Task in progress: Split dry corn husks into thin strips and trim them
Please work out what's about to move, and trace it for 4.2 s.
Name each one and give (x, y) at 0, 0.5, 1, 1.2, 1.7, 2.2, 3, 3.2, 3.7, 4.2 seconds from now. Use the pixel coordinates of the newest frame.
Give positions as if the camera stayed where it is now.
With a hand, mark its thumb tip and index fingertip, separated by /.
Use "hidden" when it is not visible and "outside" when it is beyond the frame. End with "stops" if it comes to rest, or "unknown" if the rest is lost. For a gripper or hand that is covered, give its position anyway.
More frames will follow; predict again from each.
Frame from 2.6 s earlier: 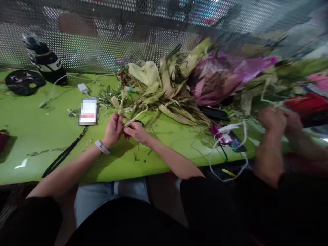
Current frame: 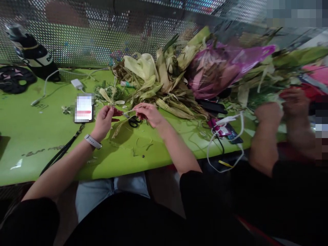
pale folded corn husk piece: (111, 103) (115, 106) (113, 105) (115, 107) (120, 112) (129, 123) (121, 111) (120, 111) (122, 112) (133, 122)
thin corn husk strip: (131, 111) (125, 114) (124, 116) (123, 117) (125, 115) hidden hidden hidden hidden hidden
left hand: (116, 108)/(116, 112) (120, 113)/(118, 118) (116, 111)/(117, 115) (119, 113)/(120, 117) (121, 116)/(119, 122) (128, 130)/(130, 135) (120, 112)/(119, 117) (120, 112)/(119, 116) (123, 117)/(121, 123) (127, 125)/(128, 127)
right hand: (135, 111)/(134, 110) (126, 115)/(126, 114) (128, 114)/(126, 115) (126, 116)/(124, 117) (129, 113)/(127, 113) (130, 119)/(130, 120) (123, 116)/(124, 118) (124, 117)/(125, 120) (124, 119)/(123, 120) (132, 119)/(130, 120)

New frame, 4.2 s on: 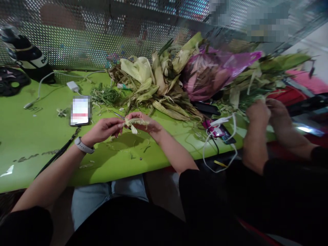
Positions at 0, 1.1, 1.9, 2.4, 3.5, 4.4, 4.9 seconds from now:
pale folded corn husk piece: (130, 124) (127, 118) (126, 124) (121, 118) (138, 138) (119, 116) (121, 116)
left hand: (125, 128)/(126, 130) (124, 124)/(124, 129) (128, 128)/(127, 132) (122, 120)/(122, 122) (133, 138)/(133, 140) (120, 120)/(119, 121) (122, 123)/(124, 124)
right hand: (129, 122)/(127, 123) (121, 118)/(123, 119) (130, 135)/(129, 135) (125, 131)/(126, 132) (132, 117)/(133, 118) (125, 114)/(125, 115) (126, 111)/(127, 115)

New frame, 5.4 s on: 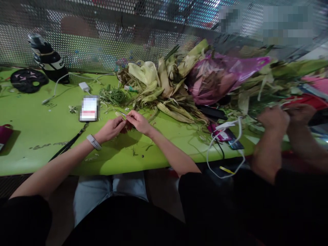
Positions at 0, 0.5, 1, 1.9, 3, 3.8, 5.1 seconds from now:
pale folded corn husk piece: (125, 118) (121, 128) (121, 129) (122, 131) stops
left hand: (127, 122)/(126, 128) (120, 132)/(118, 134) (123, 136)/(122, 139) (124, 132)/(120, 130) (125, 133)/(123, 133) (121, 132)/(122, 131) (124, 139)/(123, 134)
right hand: (124, 116)/(127, 120) (121, 125)/(123, 128) (121, 126)/(124, 128) (123, 128)/(125, 129) (129, 129)/(125, 128) (127, 133)/(125, 133) (127, 140)/(126, 140)

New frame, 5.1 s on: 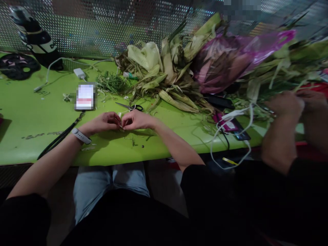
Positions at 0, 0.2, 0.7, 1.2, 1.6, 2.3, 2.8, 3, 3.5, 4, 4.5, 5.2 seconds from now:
left hand: (121, 129)/(121, 124) (121, 129)/(121, 124) (121, 129)/(120, 123) (118, 126)/(118, 123) (116, 124)/(118, 123) (117, 121)/(116, 120) (117, 121)/(118, 118) (115, 122)/(116, 120) (115, 123)/(117, 121) (113, 124)/(117, 124) stops
right hand: (125, 129)/(123, 130) (125, 129)/(124, 130) (124, 127)/(120, 119) (122, 123)/(117, 119) (120, 123)/(118, 119) (121, 123)/(115, 118) (122, 120)/(117, 120) (123, 120)/(120, 120) (126, 120)/(126, 120) (123, 124)/(122, 123) (127, 124)/(128, 123) (124, 125)/(125, 123)

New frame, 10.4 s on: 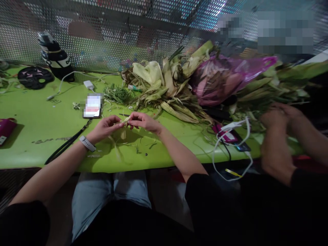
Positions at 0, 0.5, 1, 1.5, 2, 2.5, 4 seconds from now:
left hand: (124, 126)/(122, 126) (127, 129)/(125, 127) (125, 130)/(125, 128) (126, 127)/(127, 127) (123, 123)/(122, 121) (121, 122)/(122, 121) (120, 119)/(118, 123)

